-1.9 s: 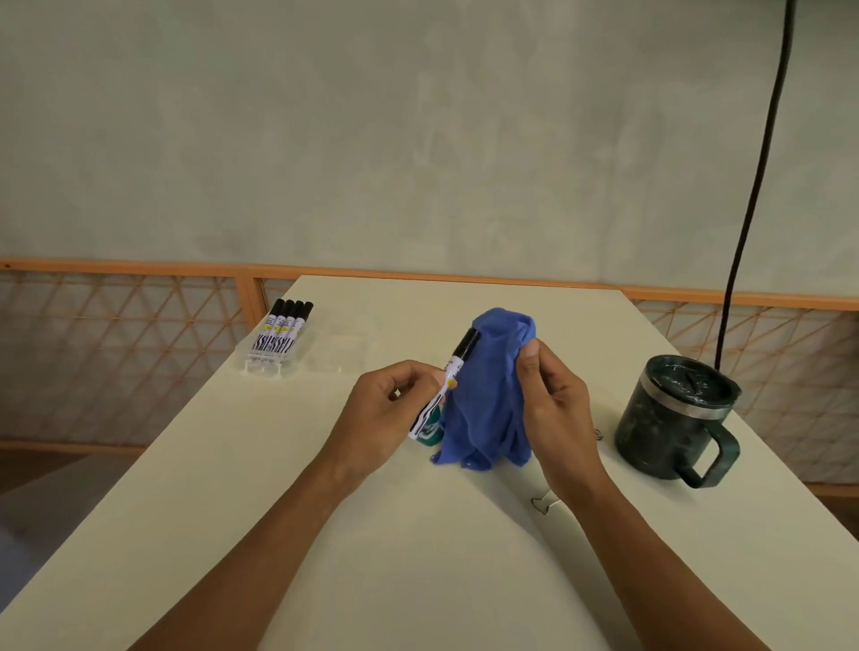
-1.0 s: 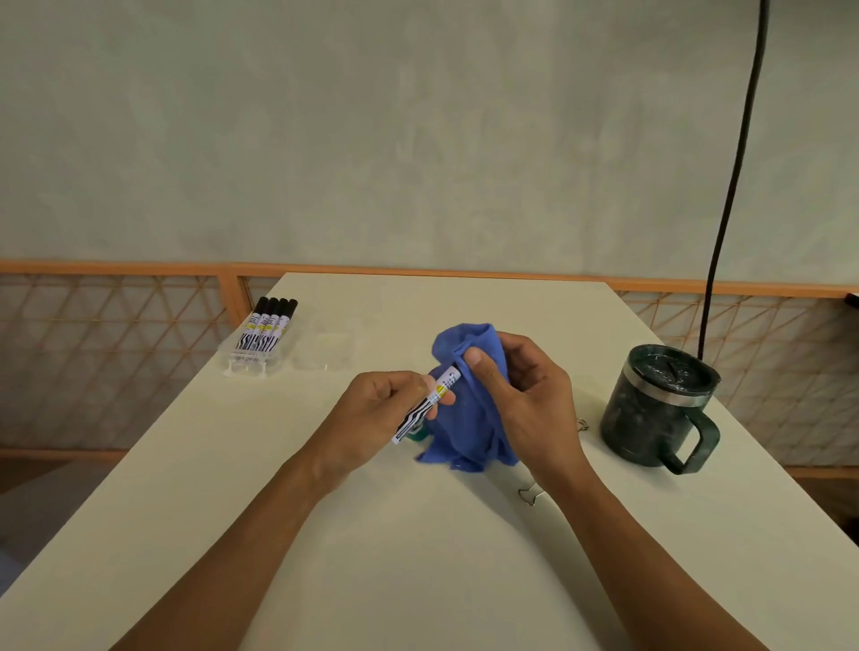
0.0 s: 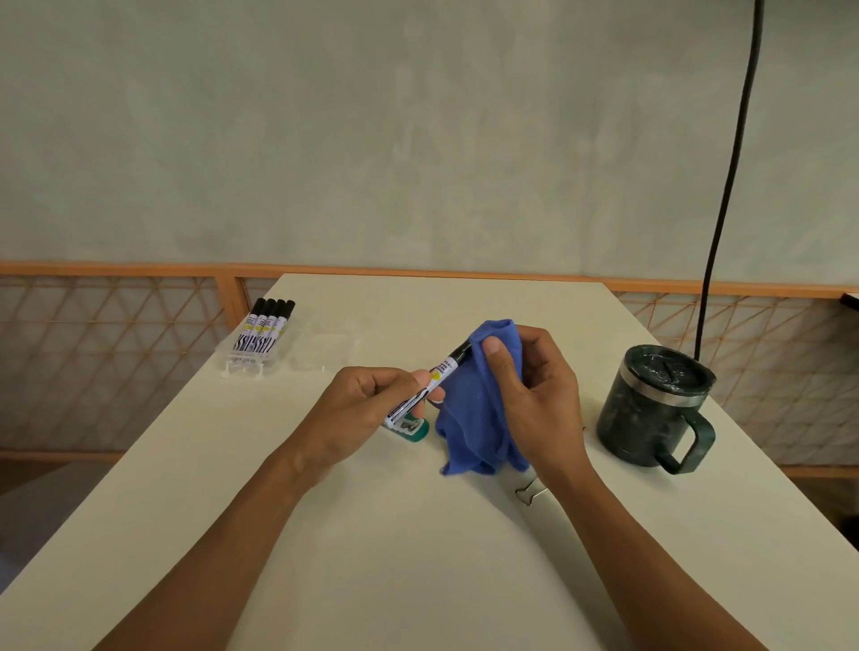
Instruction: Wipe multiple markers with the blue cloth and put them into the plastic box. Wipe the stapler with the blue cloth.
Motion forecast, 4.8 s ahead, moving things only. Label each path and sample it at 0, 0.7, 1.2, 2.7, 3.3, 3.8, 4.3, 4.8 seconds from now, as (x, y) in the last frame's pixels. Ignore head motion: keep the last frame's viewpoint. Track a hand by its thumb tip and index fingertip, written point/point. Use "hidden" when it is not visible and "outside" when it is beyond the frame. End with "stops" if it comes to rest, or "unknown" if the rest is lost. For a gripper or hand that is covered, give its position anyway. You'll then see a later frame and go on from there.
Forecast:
white marker with black cap: (431, 383) (437, 374) (435, 382) (266, 295) (274, 318) (280, 328) stops
blue cloth: (478, 403) (483, 395) (484, 396) (481, 408) (456, 410) (455, 410) (459, 408) (490, 406)
green and white stapler: (403, 424) (403, 424) (403, 424) (403, 424) (403, 424) (403, 424) (403, 424) (379, 410)
left hand: (420, 372)/(440, 392) (423, 377)/(430, 390) (424, 375)/(440, 395) (277, 299)/(263, 307) (291, 324)/(273, 327) (278, 329)/(269, 333) (283, 321)/(276, 328) (378, 403)/(382, 369)
right hand: (495, 342)/(495, 332) (514, 337)/(508, 329) (501, 343)/(504, 330) (496, 356)/(506, 339) (454, 379)/(454, 357) (453, 377)/(453, 356) (465, 367)/(467, 350) (535, 333)/(517, 352)

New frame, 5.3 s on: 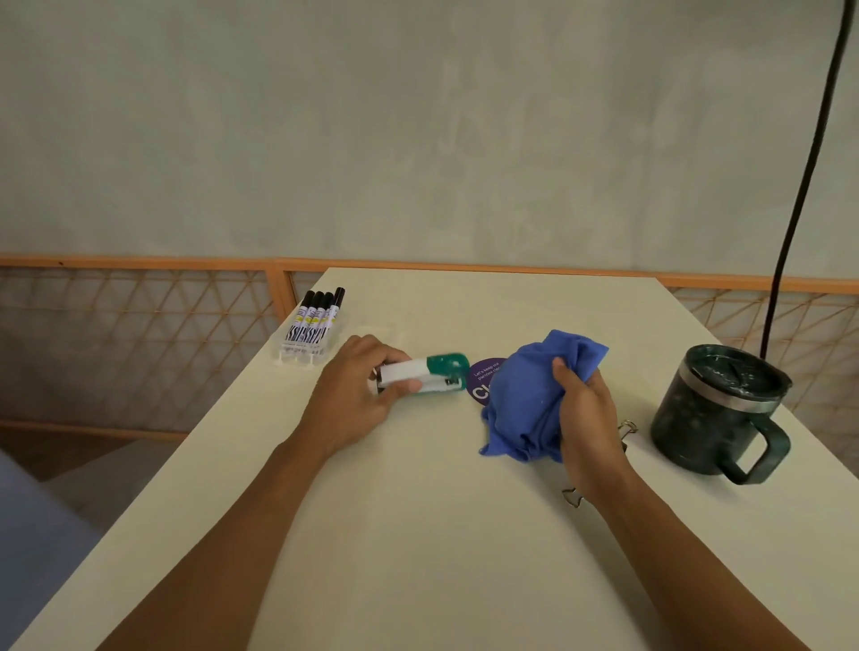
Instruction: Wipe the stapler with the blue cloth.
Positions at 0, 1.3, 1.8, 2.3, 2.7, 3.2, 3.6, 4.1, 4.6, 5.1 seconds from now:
blue cloth: (533, 397) (493, 368) (503, 364) (498, 365) (494, 370) (486, 368) (482, 372) (499, 372) (502, 394) (472, 412)
green and white stapler: (421, 376) (434, 355) (441, 351) (446, 356) (444, 354) (444, 355) (438, 363) (446, 352) (446, 358) (451, 369)
left hand: (417, 382)/(410, 366) (428, 367)/(414, 342) (430, 362)/(415, 337) (435, 368)/(423, 342) (438, 365)/(424, 340) (446, 366)/(433, 343) (433, 357)/(427, 344) (423, 351)/(421, 342) (437, 374)/(431, 345) (442, 379)/(442, 352)
right hand: (559, 358)/(553, 350) (482, 385)/(479, 334) (498, 370)/(503, 322) (498, 369)/(502, 323) (494, 368)/(501, 321) (477, 380)/(481, 325) (476, 389)/(473, 333) (502, 368)/(505, 324) (506, 367)/(495, 354) (485, 376)/(500, 343)

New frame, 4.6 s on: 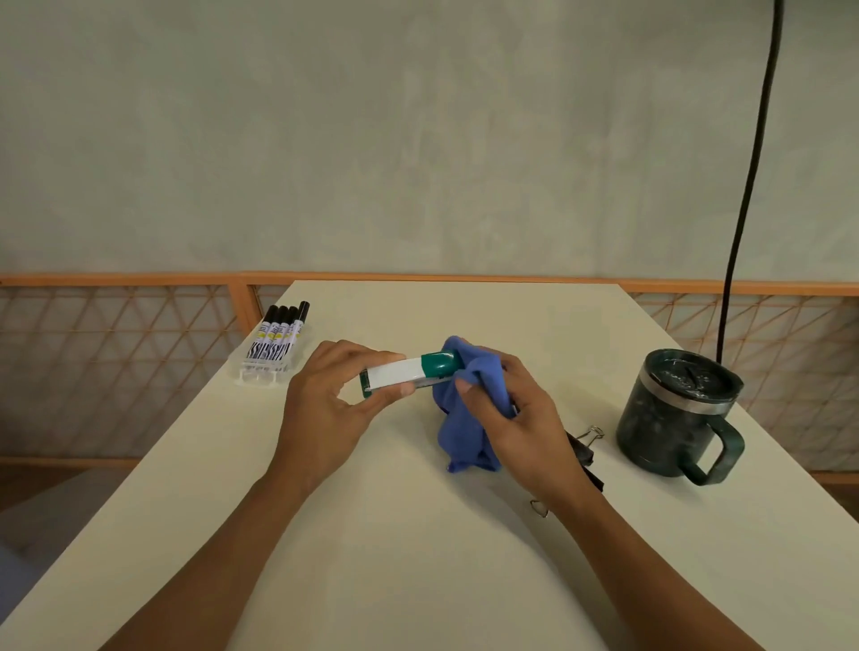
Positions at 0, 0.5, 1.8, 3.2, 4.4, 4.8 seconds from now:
blue cloth: (468, 407) (439, 427) (459, 423) (451, 434) (444, 431) (430, 442)
green and white stapler: (409, 373) (414, 385) (441, 369) (436, 378) (422, 365) (390, 335)
left hand: (403, 389)/(395, 359) (407, 394)/(407, 367) (421, 396)/(419, 358) (422, 409)/(418, 390) (410, 383)/(411, 379) (381, 357)/(387, 355)
right hand: (471, 379)/(460, 366) (451, 389)/(465, 355) (484, 373)/(475, 376) (452, 374)/(476, 377) (452, 383)/(453, 370) (429, 404)/(423, 393)

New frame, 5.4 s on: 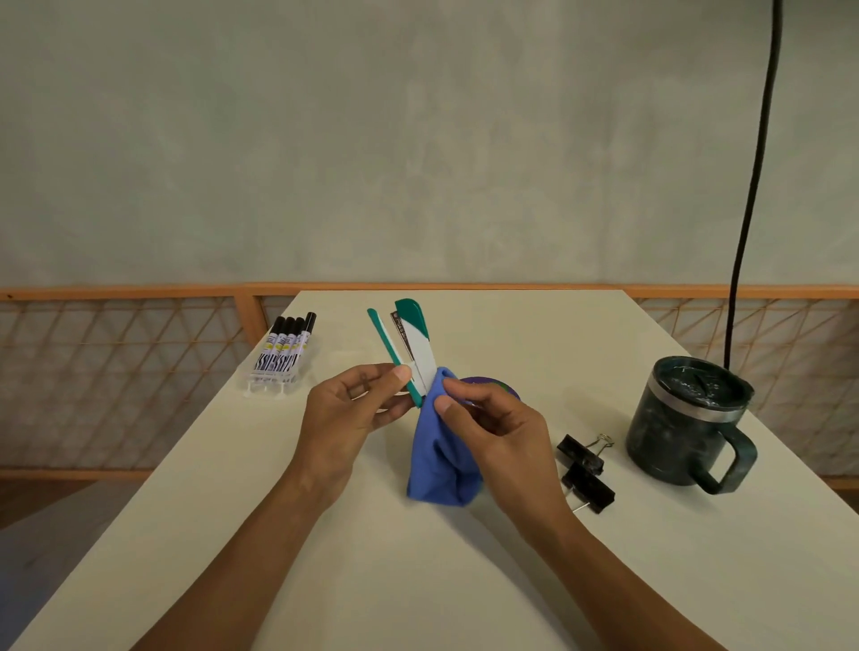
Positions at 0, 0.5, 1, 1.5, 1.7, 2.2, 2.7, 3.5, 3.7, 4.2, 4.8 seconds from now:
blue cloth: (442, 446) (458, 448) (472, 446) (468, 440) (464, 437) (452, 447) (445, 453) (439, 433) (438, 451) (453, 426) (456, 429)
green and white stapler: (407, 352) (429, 368) (432, 430) (428, 412) (434, 399) (429, 384) (409, 367) (414, 368) (400, 360) (396, 379) (403, 387)
left hand: (400, 373)/(403, 370) (381, 355)/(392, 357) (404, 396)/(409, 412) (418, 394)/(413, 428) (426, 389)/(426, 414) (421, 388)/(414, 418) (399, 366)/(411, 392) (395, 351)/(422, 371) (387, 346)/(412, 359) (390, 359)/(413, 372) (395, 359)/(420, 377)
right hand: (449, 400)/(446, 386) (474, 385)/(472, 382) (469, 391)/(476, 383) (488, 373)/(481, 374) (480, 375)/(478, 375) (454, 395)/(456, 397) (439, 411)/(441, 407) (440, 410)/(429, 355) (458, 418)/(416, 366) (485, 412)/(449, 344) (476, 408)/(459, 340)

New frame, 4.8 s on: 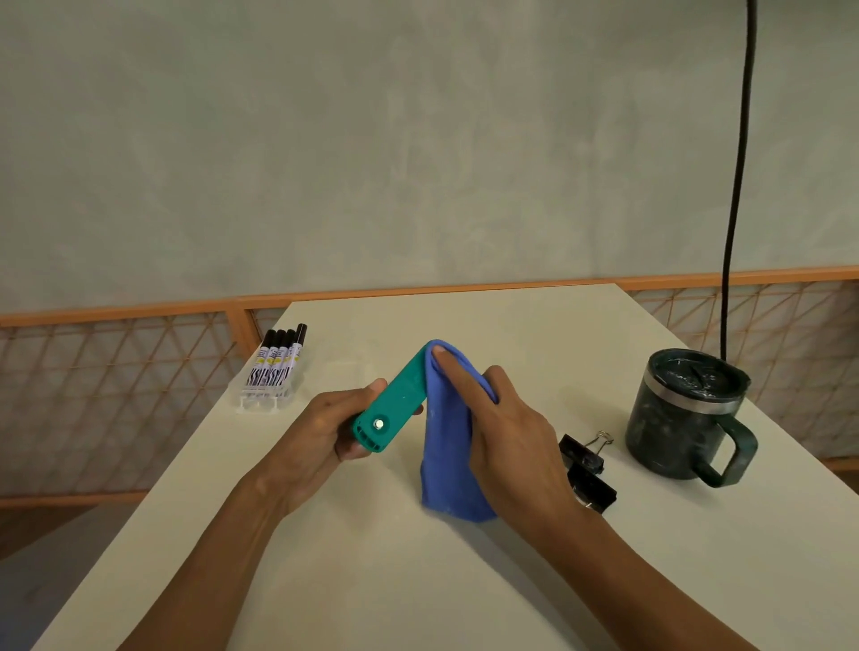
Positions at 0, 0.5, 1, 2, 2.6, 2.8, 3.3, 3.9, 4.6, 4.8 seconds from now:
blue cloth: (451, 436) (439, 436) (417, 442) (407, 446) (420, 451) (443, 442) (437, 459) (461, 462) (466, 500) (468, 488)
green and white stapler: (395, 397) (393, 399) (394, 381) (390, 371) (395, 371) (405, 387) (378, 360) (392, 387) (425, 414) (436, 398)
left hand: (384, 369)/(412, 386) (390, 384)/(397, 409) (381, 377)/(394, 403) (363, 364)/(395, 377) (370, 362)/(394, 383) (386, 366)/(406, 399) (353, 360)/(388, 366) (361, 394)/(381, 363) (391, 406)/(409, 379) (402, 397)/(398, 334)
right hand: (471, 413)/(449, 346) (447, 436)/(428, 358) (433, 460)/(393, 395) (410, 459)/(376, 411) (421, 455)/(383, 407) (453, 409)/(427, 353) (445, 427)/(398, 405) (477, 378)/(463, 366) (444, 403)/(434, 412) (452, 397)/(447, 401)

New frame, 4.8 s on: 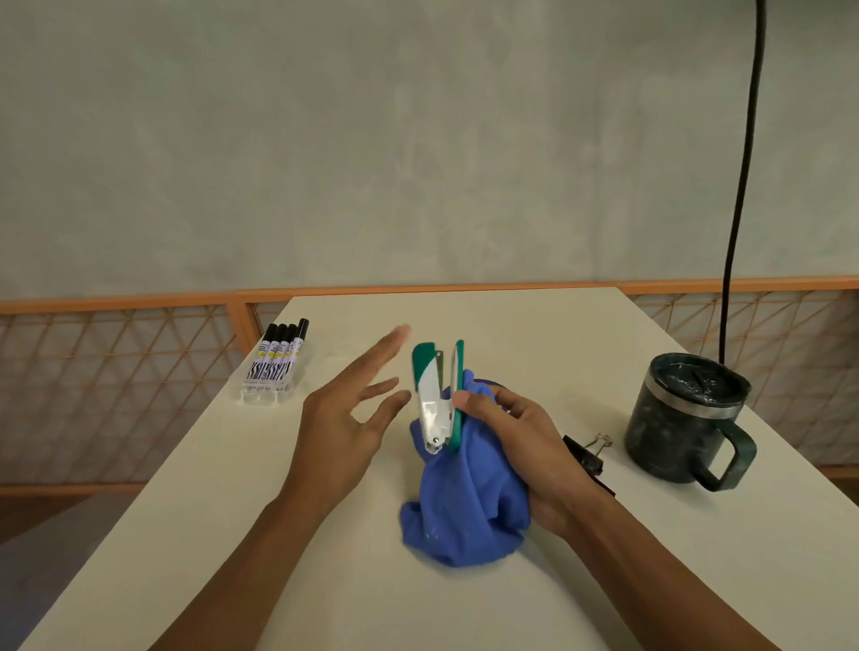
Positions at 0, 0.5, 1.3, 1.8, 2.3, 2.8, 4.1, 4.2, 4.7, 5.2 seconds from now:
blue cloth: (468, 486) (462, 466) (447, 468) (471, 448) (465, 455) (472, 454) (478, 461) (472, 461) (484, 459) (490, 458)
green and white stapler: (439, 396) (420, 372) (402, 367) (416, 384) (416, 382) (415, 383) (406, 390) (405, 390) (418, 402) (409, 396)
left hand: (405, 394)/(403, 331) (409, 387)/(413, 390) (384, 380)/(386, 379) (395, 393)/(393, 387) (398, 389)/(396, 378) (399, 393)/(395, 377) (365, 384)/(380, 364) (370, 386)/(386, 367) (378, 384)/(391, 368) (361, 382)/(382, 362)
right hand: (455, 395)/(450, 399) (471, 384)/(465, 372) (462, 446)/(422, 391) (491, 380)/(478, 352) (481, 398)/(455, 373) (495, 393)/(469, 365) (501, 399)/(459, 381) (490, 405)/(450, 386) (497, 396)/(457, 377) (500, 398)/(471, 385)

